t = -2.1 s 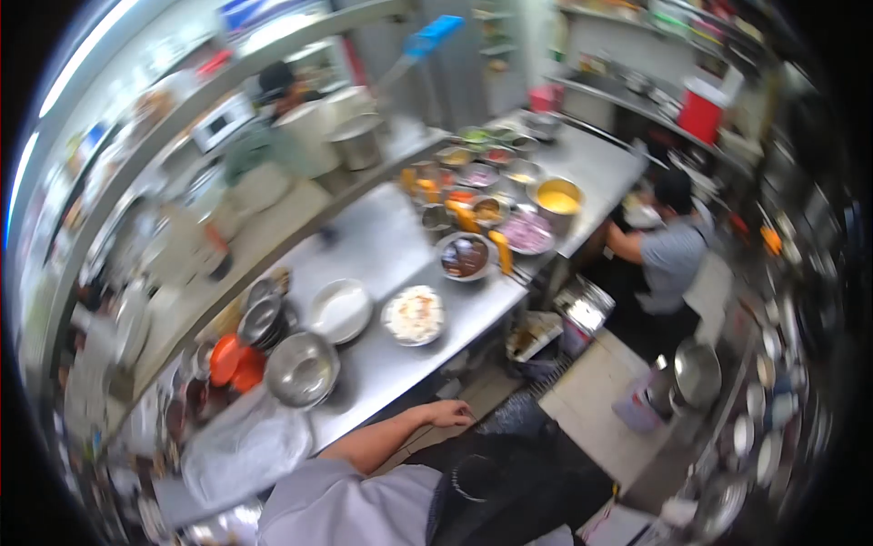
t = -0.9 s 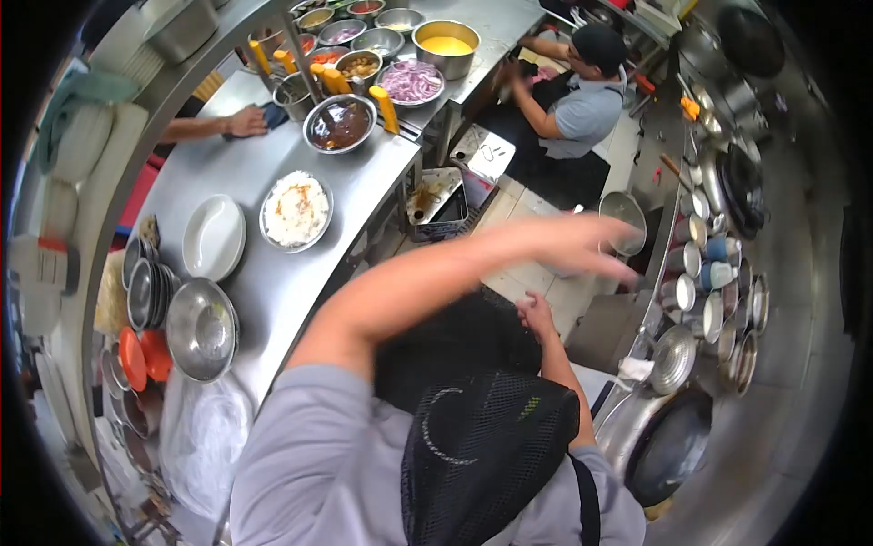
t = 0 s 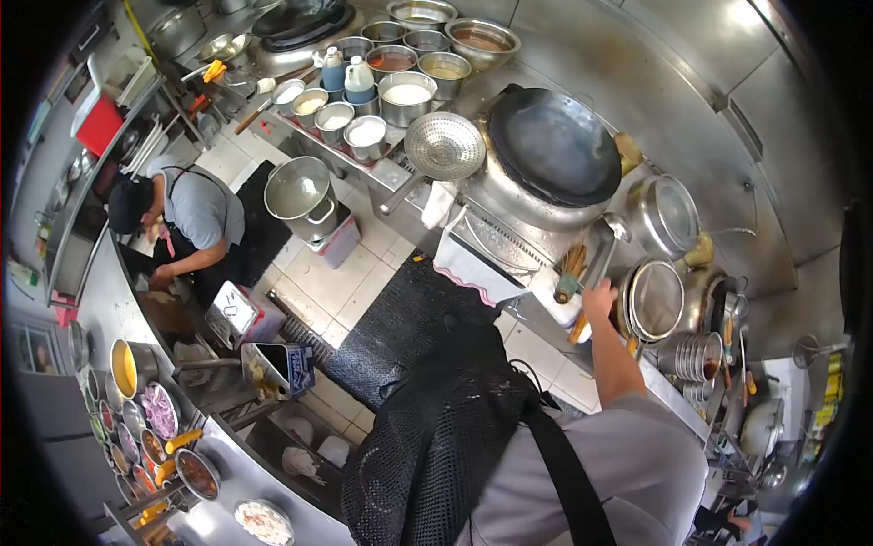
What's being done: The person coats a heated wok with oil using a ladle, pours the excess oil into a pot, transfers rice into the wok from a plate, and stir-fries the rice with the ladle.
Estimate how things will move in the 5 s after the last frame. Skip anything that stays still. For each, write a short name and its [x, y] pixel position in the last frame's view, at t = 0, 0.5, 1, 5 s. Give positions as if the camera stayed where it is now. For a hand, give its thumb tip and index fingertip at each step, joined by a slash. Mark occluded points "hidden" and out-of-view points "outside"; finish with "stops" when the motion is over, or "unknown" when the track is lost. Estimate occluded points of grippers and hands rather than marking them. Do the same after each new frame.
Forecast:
left hand: [385, 454]/[386, 455] [336, 301]/[329, 302] unknown
right hand: [590, 283]/[603, 274] [572, 275]/[583, 266] unknown

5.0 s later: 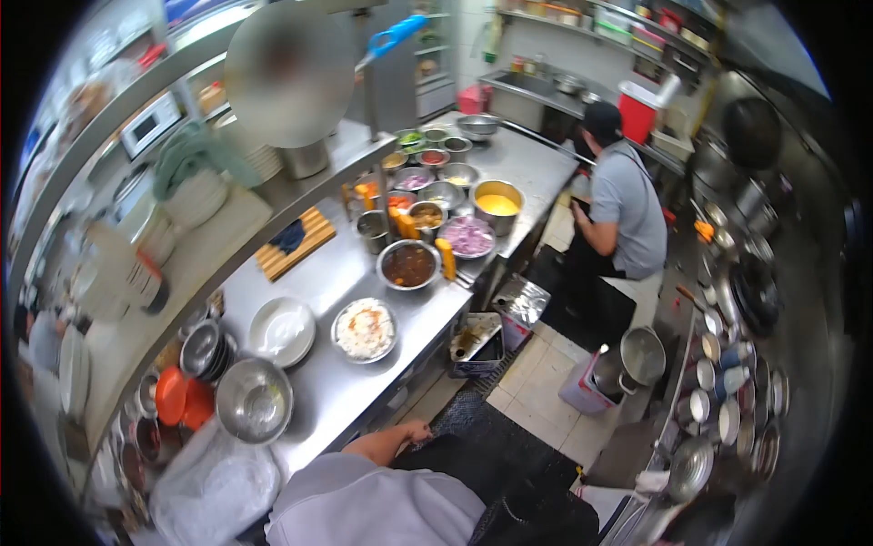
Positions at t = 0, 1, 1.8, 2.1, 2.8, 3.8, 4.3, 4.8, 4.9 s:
steel ladle with wooden handle: hidden [707, 498] [738, 482] [758, 480] [770, 461] [759, 503] outside outside outside

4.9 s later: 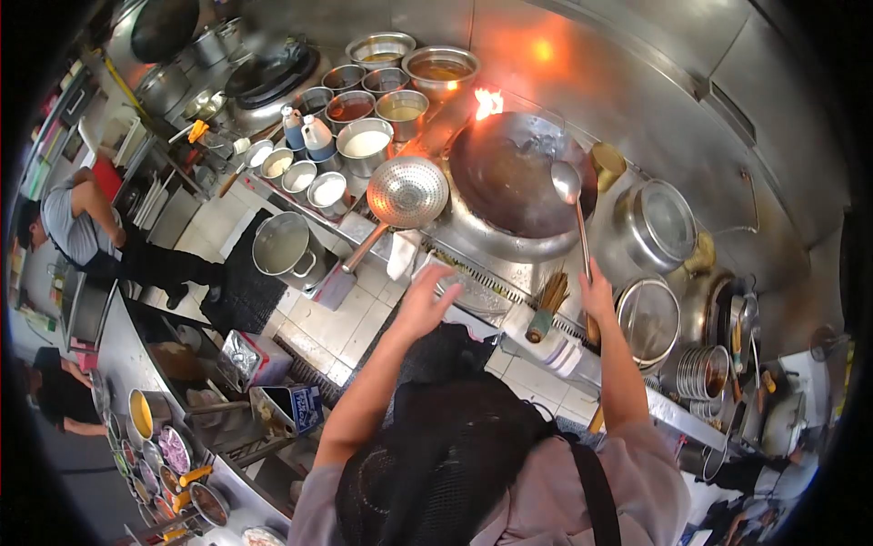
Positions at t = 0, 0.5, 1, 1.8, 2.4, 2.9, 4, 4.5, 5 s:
steel ladle with wooden handle: [581, 232] [539, 226] [560, 242] [519, 217] [543, 190] [429, 72] [500, 110] [539, 203] [554, 249]
left hand: [457, 287]/[452, 271] [512, 247]/[509, 225] [460, 319]/[448, 293] [360, 446]/[363, 445] [321, 387]/[321, 395] [300, 375]/[301, 376] [329, 408]/[329, 407] [368, 461]/[366, 455] [367, 420]/[364, 416]
right hand: [582, 271]/[591, 251] [557, 262]/[557, 251] [566, 269]/[566, 261] [536, 244]/[542, 244] [532, 230]/[548, 209] [422, 76]/[422, 79] [523, 102]/[530, 103] [549, 227]/[552, 216] [559, 275]/[558, 262]

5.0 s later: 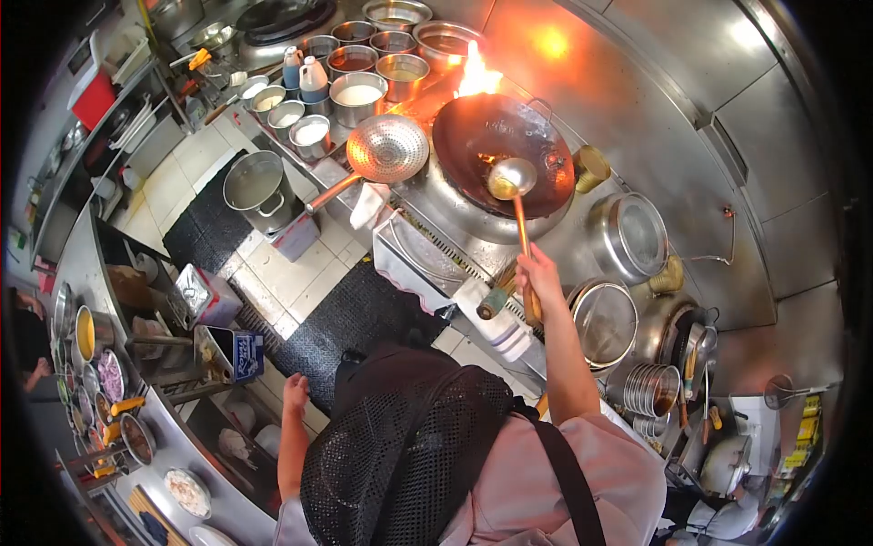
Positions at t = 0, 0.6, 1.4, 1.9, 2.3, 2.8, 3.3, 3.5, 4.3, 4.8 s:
steel ladle with wooden handle: [521, 225] [541, 210] [504, 204] [508, 205] [513, 189] [510, 187] [512, 181] [503, 195] [515, 161] [499, 156]
folded white cloth: [370, 206] [370, 206] [370, 206] [370, 206] [370, 206] [370, 206] [370, 206] [370, 206] [383, 209] [387, 176]
left hand: [304, 373]/[301, 369] [307, 391]/[306, 387] [302, 384]/[303, 387] [294, 378]/[293, 375] [301, 377]/[302, 378] [306, 375]/[305, 372] [309, 366]/[309, 362] [308, 341]/[309, 336] [386, 207]/[384, 201] [394, 172]/[395, 162]
right hand: [522, 251]/[523, 240] [527, 248]/[537, 227] [515, 202]/[514, 205] [501, 204]/[500, 212] [504, 195]/[504, 201] [498, 193]/[497, 204] [507, 191]/[503, 198] [509, 193]/[509, 201] [521, 180]/[517, 182] [508, 171]/[503, 175]

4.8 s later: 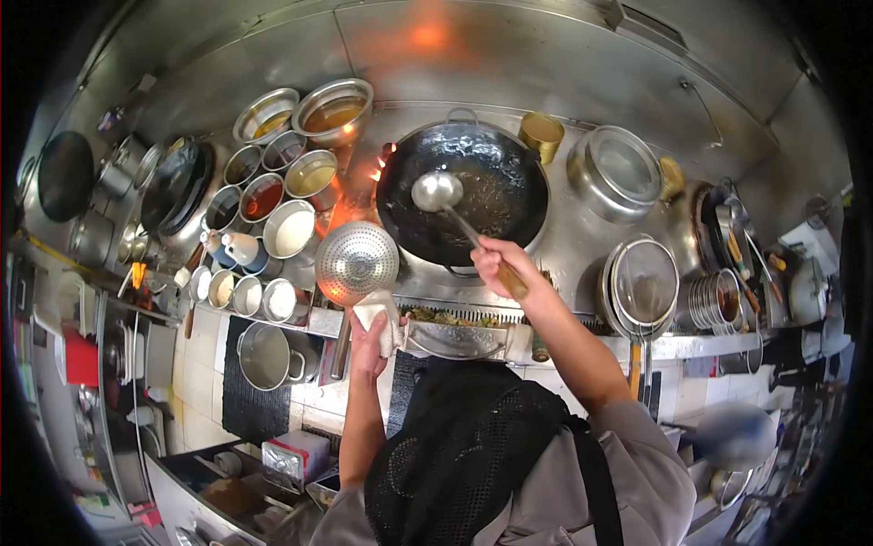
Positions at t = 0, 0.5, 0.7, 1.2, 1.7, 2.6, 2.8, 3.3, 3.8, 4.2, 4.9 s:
steel ladle with wooden handle: [465, 228] [551, 249] [557, 247] [513, 133] [365, 63] [277, 20] [305, 19] [348, 33] [343, 19] [332, 70] [329, 133]
black wok: [462, 194] [462, 194] [463, 193] [455, 190] [352, 128] [269, 75] [284, 67] [300, 60] [303, 47] [373, 119] [428, 171]
folded white cloth: [379, 319] [447, 273] [455, 271] [436, 267] [337, 200] [281, 132] [280, 132] [278, 124] [270, 119] [346, 204] [406, 258]
left hand: [383, 310]/[375, 296] [435, 256]/[452, 259] [460, 256]/[464, 259] [447, 263]/[447, 255] [355, 194]/[348, 187] [298, 130]/[279, 131] [299, 133]/[280, 128] [300, 129]/[289, 120] [289, 122]/[274, 110] [357, 199]/[357, 192] [416, 250]/[419, 248]
right hand: [483, 238]/[482, 244] [581, 320]/[582, 286] [581, 319]/[584, 285] [536, 200]/[537, 164] [404, 95]/[393, 72] [295, 37]/[289, 26] [320, 38]/[313, 20] [352, 52]/[356, 26] [349, 53]/[355, 22] [333, 107]/[349, 84] [325, 145]/[338, 133]

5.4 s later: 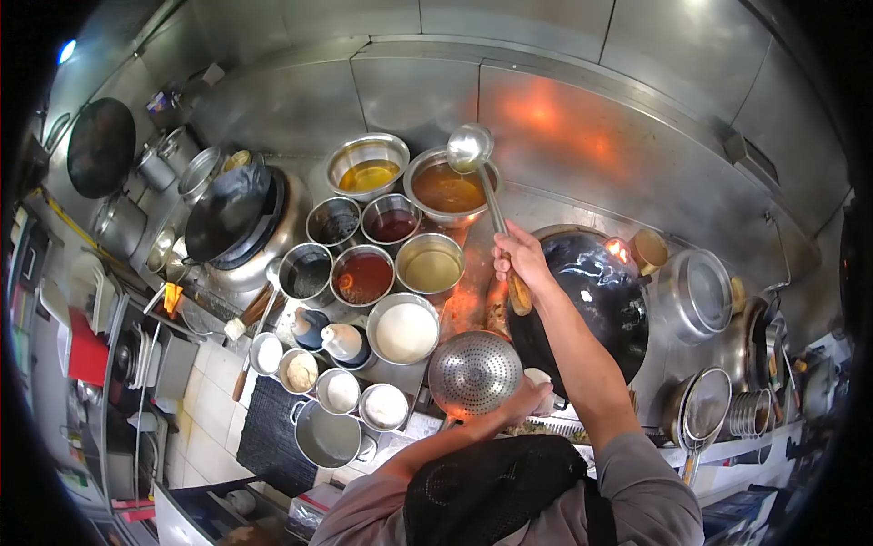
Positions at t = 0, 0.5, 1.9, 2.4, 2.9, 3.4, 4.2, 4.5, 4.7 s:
steel ladle with wooden handle: [492, 205] [544, 231] [644, 355] [557, 472] outside [562, 481] [646, 382] [637, 387] [639, 388]
folded white cloth: [539, 388] [543, 392] [481, 430] stops
metal plate of rice: hidden hidden outside outside outside outside [605, 348] [595, 324] [593, 320]
left hand: [550, 383]/[552, 379] [553, 383]/[551, 384] [470, 490]/[431, 488] outside outside outside [589, 366]/[578, 362] [589, 337]/[578, 330] [584, 333]/[573, 325]
right hand: [498, 234]/[505, 218] [557, 272]/[555, 248] [649, 393]/[651, 371] [585, 466]/[549, 470] outside [572, 521]/[575, 509] [652, 431]/[656, 422] [635, 437]/[638, 433] [639, 429]/[640, 428]

